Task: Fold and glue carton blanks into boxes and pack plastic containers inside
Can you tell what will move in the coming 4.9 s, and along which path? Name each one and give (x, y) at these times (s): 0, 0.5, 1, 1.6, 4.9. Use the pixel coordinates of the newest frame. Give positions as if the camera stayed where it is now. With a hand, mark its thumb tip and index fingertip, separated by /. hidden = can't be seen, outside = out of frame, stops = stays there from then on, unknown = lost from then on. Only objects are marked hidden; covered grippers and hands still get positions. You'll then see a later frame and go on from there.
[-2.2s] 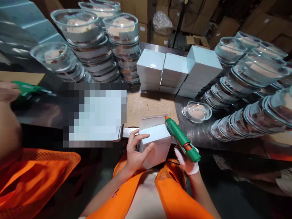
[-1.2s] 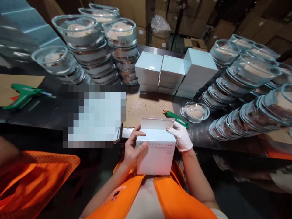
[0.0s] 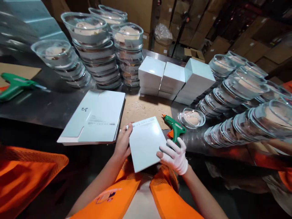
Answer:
white carton box: (147, 144) (179, 62) (177, 66) stops
white carton box: (97, 116) (97, 116) (100, 117) (139, 150) (147, 149)
right hand: (160, 157)/(157, 156) (179, 76)/(185, 63) (176, 128)/(178, 127) (162, 133)/(159, 132) unknown

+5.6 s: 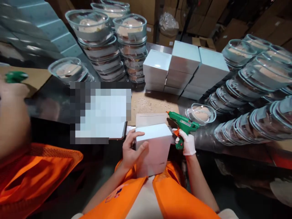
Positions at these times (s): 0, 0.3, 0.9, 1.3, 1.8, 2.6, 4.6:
white carton box: (153, 148) (152, 148) (155, 156) (153, 157) (156, 134) (150, 142) (154, 137)
left hand: (146, 142)/(143, 136) (144, 142)/(140, 136) (145, 143)/(144, 137) (147, 143)/(147, 142) (137, 124)/(128, 114) (143, 149)/(138, 130) (145, 149)/(141, 135)
right hand: (178, 129)/(174, 132) (183, 126)/(184, 133) (170, 156)/(161, 139) (164, 147)/(157, 140) (171, 155)/(174, 165) (198, 121)/(199, 116) (167, 127)/(175, 118)

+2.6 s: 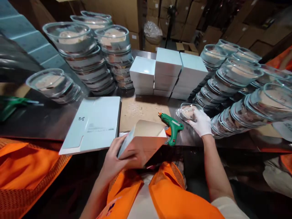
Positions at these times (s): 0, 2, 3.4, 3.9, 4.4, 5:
green hot glue gun: (172, 125) (172, 125) hidden (178, 140) (175, 124) (175, 123)
white carton box: (143, 145) (145, 139) (150, 152) (151, 150) (147, 151) (151, 153)
left hand: (136, 153)/(130, 134) (138, 152)/(132, 139) (150, 145)/(147, 142) (148, 146)/(145, 142) (138, 144)/(136, 140) (138, 144)/(131, 132)
right hand: (188, 119)/(188, 114) (157, 128)/(164, 118) unknown

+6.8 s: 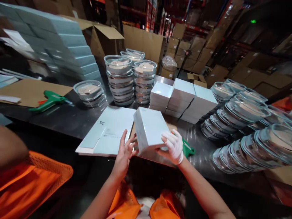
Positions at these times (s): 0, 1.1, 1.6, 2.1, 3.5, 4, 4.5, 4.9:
green hot glue gun: (188, 148) (188, 148) (188, 148) (188, 148) (184, 145) (184, 161) (179, 160) (187, 158)
white carton box: (151, 129) (163, 86) stops
white carton box: (109, 130) (108, 129) (148, 165) (142, 182) (152, 166) (156, 165) (156, 166) (157, 167)
left hand: (131, 141)/(126, 130) (110, 124)/(99, 123) (136, 162)/(136, 158) (140, 193)/(143, 168) (147, 160)/(144, 155) (156, 157)/(154, 152) (156, 158)/(154, 153) (153, 158)/(151, 153)
right hand: (156, 146)/(157, 137) (173, 163)/(170, 158) (170, 152)/(167, 148) (170, 180)/(155, 184) (183, 153)/(183, 155) (172, 169)/(171, 171) (170, 169)/(171, 172) (179, 166)/(178, 166)

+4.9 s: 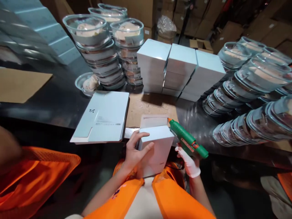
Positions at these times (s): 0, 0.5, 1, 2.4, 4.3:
green hot glue gun: (187, 138) (188, 135) (189, 131) stops
white carton box: (155, 150) (152, 150) (156, 155) (162, 147) (127, 130)
clear round plastic container: (285, 107) (285, 107) (285, 107) (285, 107) (291, 103)
left hand: (150, 141)/(148, 137) (147, 142)/(143, 137) (148, 143)/(141, 131) (139, 135)/(141, 128) (131, 140)/(126, 137)

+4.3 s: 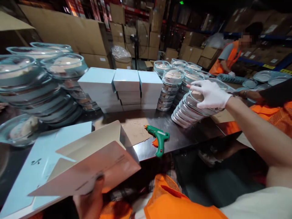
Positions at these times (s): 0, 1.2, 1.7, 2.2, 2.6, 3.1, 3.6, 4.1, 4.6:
green hot glue gun: (159, 136) (159, 136) (159, 136) (159, 136) (157, 136) (162, 128) (140, 156) (154, 144) (152, 133)
white carton box: (91, 163) (135, 145) (126, 149) (121, 153) (122, 156) (119, 169) (126, 167) (126, 167) (122, 173)
clear round plastic container: (203, 93) (163, 97) (107, 156) hidden hidden hidden hidden hidden hidden
left hand: (99, 173)/(92, 173) (143, 160)/(117, 139) (108, 176)/(102, 157) (108, 174)/(100, 162) (118, 176)/(113, 162) (109, 172)/(104, 168) (124, 163)/(121, 159) (121, 164)/(118, 160) (110, 168)/(107, 164)
right hand: (196, 104)/(186, 88) (162, 90)/(176, 79) (154, 139)/(153, 128) (134, 142)/(138, 130) (156, 143)/(162, 145) (157, 143)/(161, 146) (137, 178)/(139, 175) (149, 160)/(150, 161) (151, 135)/(152, 141)

